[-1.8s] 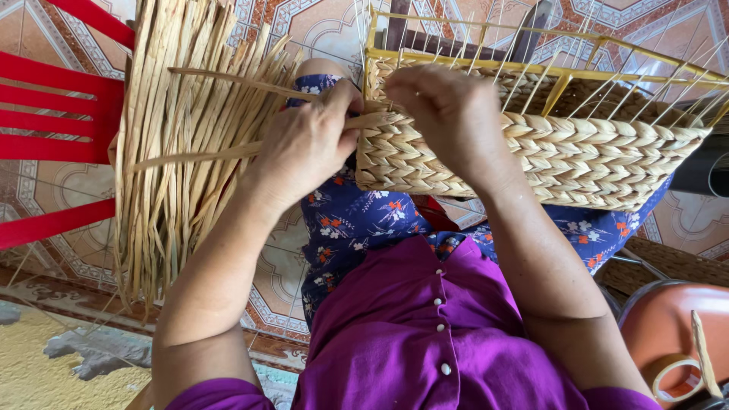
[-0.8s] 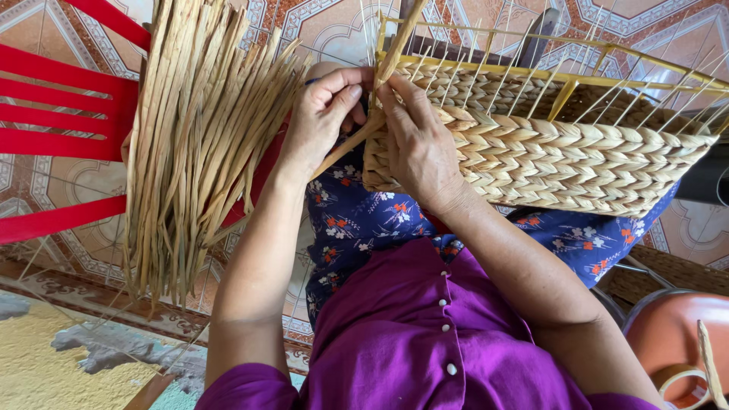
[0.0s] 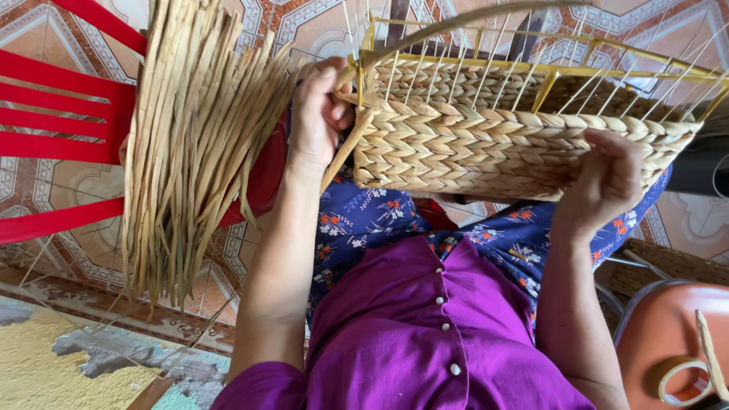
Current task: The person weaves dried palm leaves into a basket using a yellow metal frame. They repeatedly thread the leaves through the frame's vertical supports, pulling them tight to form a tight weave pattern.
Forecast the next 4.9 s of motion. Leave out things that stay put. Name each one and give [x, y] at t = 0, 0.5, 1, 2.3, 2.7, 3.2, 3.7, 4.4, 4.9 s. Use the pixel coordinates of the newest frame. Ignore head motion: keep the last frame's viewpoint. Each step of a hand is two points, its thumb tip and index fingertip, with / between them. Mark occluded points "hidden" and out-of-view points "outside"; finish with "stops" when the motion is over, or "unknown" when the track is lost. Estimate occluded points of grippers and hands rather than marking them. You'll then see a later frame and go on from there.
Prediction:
woven basket on yellow metal frame: [522, 116] [519, 117] [520, 113] [529, 115] [569, 125] [515, 124] [519, 124] [511, 122] [513, 121]
dried palm leaf strip: [456, 23] [360, 68] [302, 98] [332, 88] [412, 100] [528, 206] [519, 226] [594, 190] [577, 211]
dried palm leaf strip: [345, 150] [345, 150] [345, 150] [328, 115] [396, 88] [495, 198] [519, 209] outside [422, 126]
left hand: [338, 82]/[342, 74] [320, 82]/[316, 79] [264, 71]/[283, 73] [355, 104]/[347, 107] [327, 35]/[339, 28] [392, 143]/[360, 81] [508, 238]/[510, 167] [589, 169]/[612, 150] [585, 180]/[605, 158]
right hand: [603, 145]/[595, 138] [598, 141]/[587, 145] [598, 142]/[585, 148] [351, 82]/[361, 82] [482, 69]/[489, 68] [659, 166]/[674, 169] [640, 175]/[661, 155] [632, 165]/[648, 161] [624, 166]/[620, 156]

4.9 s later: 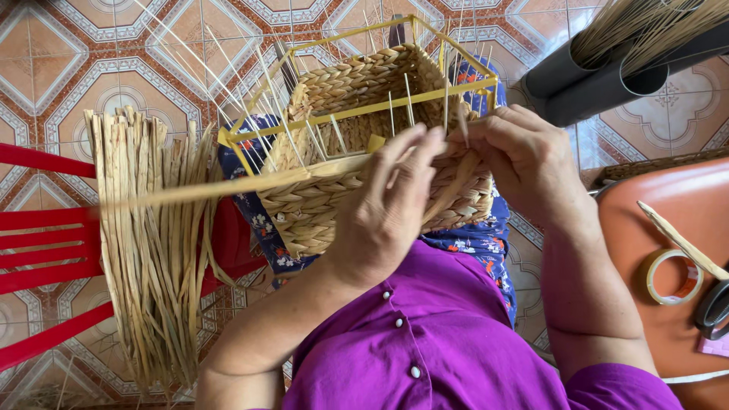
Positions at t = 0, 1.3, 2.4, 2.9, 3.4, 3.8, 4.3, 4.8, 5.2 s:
dried palm leaf strip: [447, 194] [298, 192] [305, 209] [297, 193] [240, 144] [293, 66] [290, 207] [282, 234] [343, 192]
dried palm leaf strip: [273, 180] [268, 219] [423, 175] [281, 254] [215, 179] [286, 246] [388, 269] [425, 170] [355, 203]
left hand: [430, 168]/[431, 145] [421, 152]/[422, 151] [449, 180]/[447, 169] [413, 199]/[412, 149] [404, 186]/[378, 157] [418, 164]/[405, 139] [427, 182]/[435, 163] [417, 211]/[402, 163] [365, 179]/[375, 175]
right hand: [477, 137]/[466, 131] [452, 143]/[452, 136] [444, 128]/[446, 121] [446, 126]/[461, 127] [429, 143]/[436, 131] [442, 136]/[445, 128] [424, 140]/[420, 132] [430, 140]/[443, 134] [406, 165]/[405, 152]

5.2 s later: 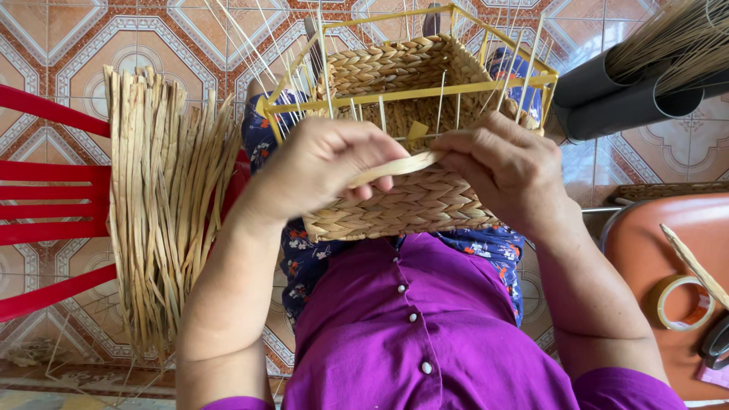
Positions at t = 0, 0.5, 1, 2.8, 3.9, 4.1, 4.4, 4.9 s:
woven basket on yellow metal frame: [407, 131] [403, 124] [405, 125] [415, 120] [422, 123] [426, 123] [427, 123] [427, 129]
dried palm leaf strip: [376, 173] [393, 181] [334, 172] [409, 202] [414, 158] [415, 149] [415, 150] [349, 224]
dried palm leaf strip: [382, 186] [283, 222] [406, 187] [386, 234] [400, 207] stops
left hand: [400, 162]/[409, 159] [448, 138]/[443, 127] [384, 161]/[372, 157] [431, 162]/[426, 145] [431, 170]/[425, 143] [409, 170]/[407, 147] [418, 174]/[408, 146] [274, 279]/[288, 267]
right hand: [444, 152]/[446, 138] [466, 129]/[468, 120] [439, 134]/[450, 131] unknown

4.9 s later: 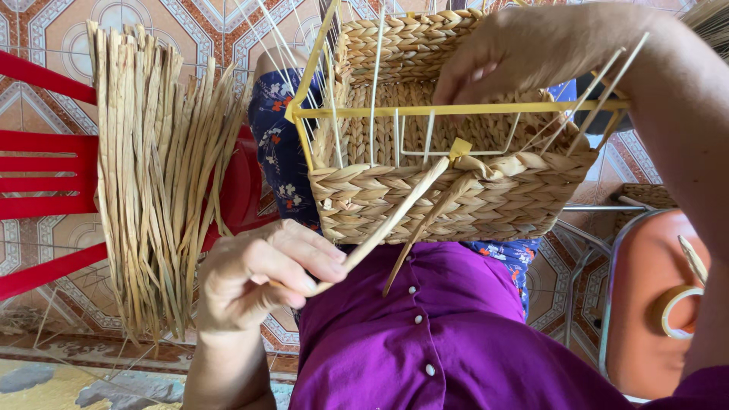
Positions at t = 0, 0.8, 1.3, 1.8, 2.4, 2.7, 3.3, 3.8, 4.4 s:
dried palm leaf strip: [370, 241] [318, 208] [322, 194] [357, 180] [506, 177] [343, 174] [367, 174] [366, 142] [343, 132]
dried palm leaf strip: [421, 225] [435, 239] [430, 232] [358, 222] [277, 211] [397, 206] hidden hidden hidden
left hand: [287, 300]/[302, 284] [320, 208]/[349, 210] [392, 273]/[374, 238] [364, 158]/[396, 163] [439, 160]/[432, 160] [380, 172]/[375, 166] [372, 167]/[367, 164] [401, 201]/[390, 178] [411, 175]/[401, 168]
right hand: [465, 105]/[446, 103] [475, 178]/[473, 174] [572, 143]/[567, 135] [432, 164]/[433, 142] [455, 147]/[460, 139] [434, 165]/[435, 156] [411, 181]/[410, 160] [420, 153]/[430, 145] [438, 144]/[441, 137]

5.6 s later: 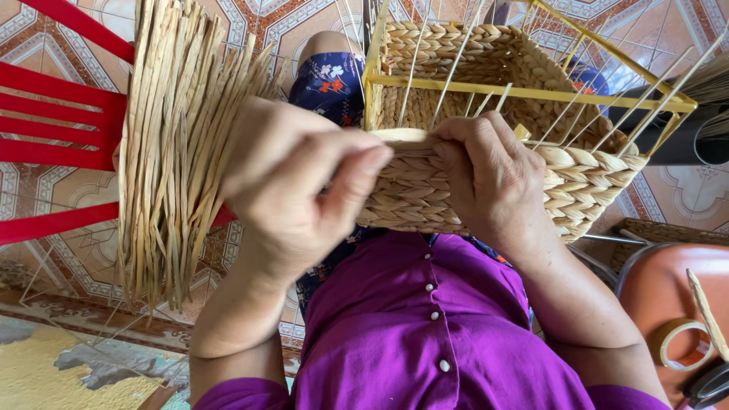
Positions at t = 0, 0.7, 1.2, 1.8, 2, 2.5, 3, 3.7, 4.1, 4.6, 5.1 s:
woven basket on yellow metal frame: [507, 123] [507, 121] [499, 121] [492, 119] [499, 117] [499, 120] [504, 116] [501, 126] [496, 122] [467, 118] [467, 118]
dried palm leaf strip: [387, 137] [417, 170] [381, 201] [375, 146] [363, 118] [357, 132] [360, 140] [390, 109] [372, 123] [353, 127] [353, 127]
dried palm leaf strip: [404, 150] [386, 149] [373, 148] [371, 141] [371, 139] [383, 149] [385, 160] [354, 168] [357, 160] [354, 165] [354, 165]
left hand: [388, 141]/[378, 127] [409, 172]/[399, 151] [336, 162]/[320, 127] [371, 156]/[364, 137] [385, 157]/[364, 138] [397, 167]/[395, 143] [350, 166]/[330, 109] [355, 151]/[363, 138] [361, 123]/[375, 111] [180, 117]/[183, 107] [179, 132]/[167, 127]
right hand: [441, 141]/[446, 134] [438, 143]/[433, 129] [439, 130]/[450, 128] [404, 161]/[405, 132] [418, 135]/[422, 127] [414, 132]/[412, 128] [420, 132]/[425, 115] [401, 124]/[405, 115] [397, 137]/[382, 116] [441, 189]/[432, 182] [477, 226]/[480, 207]

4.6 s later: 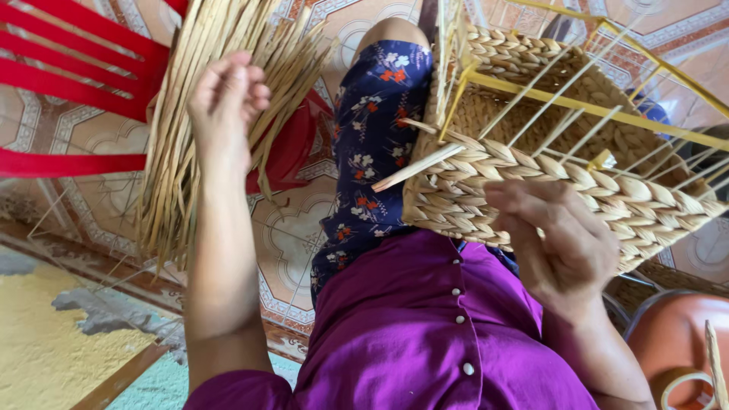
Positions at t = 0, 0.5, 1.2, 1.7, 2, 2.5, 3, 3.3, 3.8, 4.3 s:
woven basket on yellow metal frame: [558, 142] [558, 142] [558, 142] [580, 143] [581, 138] [579, 135] [579, 140] [581, 140] [608, 147] [530, 132]
dried palm leaf strip: [421, 125] [421, 125] [421, 125] [421, 125] [450, 128] [449, 124] hidden hidden hidden hidden
dried palm leaf strip: [418, 166] [418, 166] [418, 166] [418, 166] [431, 175] [429, 164] [429, 173] [439, 144] [480, 119] hidden
long dried palm leaf strip: hidden [205, 106] [321, 172] [298, 193] [289, 153] [307, 153] [368, 109] [320, 104] [354, 133] [514, 280]
left hand: [242, 74]/[247, 64] [225, 88]/[214, 81] [295, 162]/[301, 155] [415, 194]/[425, 169] [421, 138]/[426, 118] [441, 125]/[445, 112] [441, 128]/[433, 89] [434, 168]/[432, 133] [460, 116]/[469, 108] [354, 30]/[349, 24]
right hand: [513, 204]/[510, 195] [544, 250]/[553, 231] [553, 236]/[561, 199] [495, 164]/[496, 159] [476, 125]/[485, 115] [482, 120]/[491, 114] [485, 132]/[492, 119] [485, 139]/[490, 123] [502, 132]/[521, 140] outside

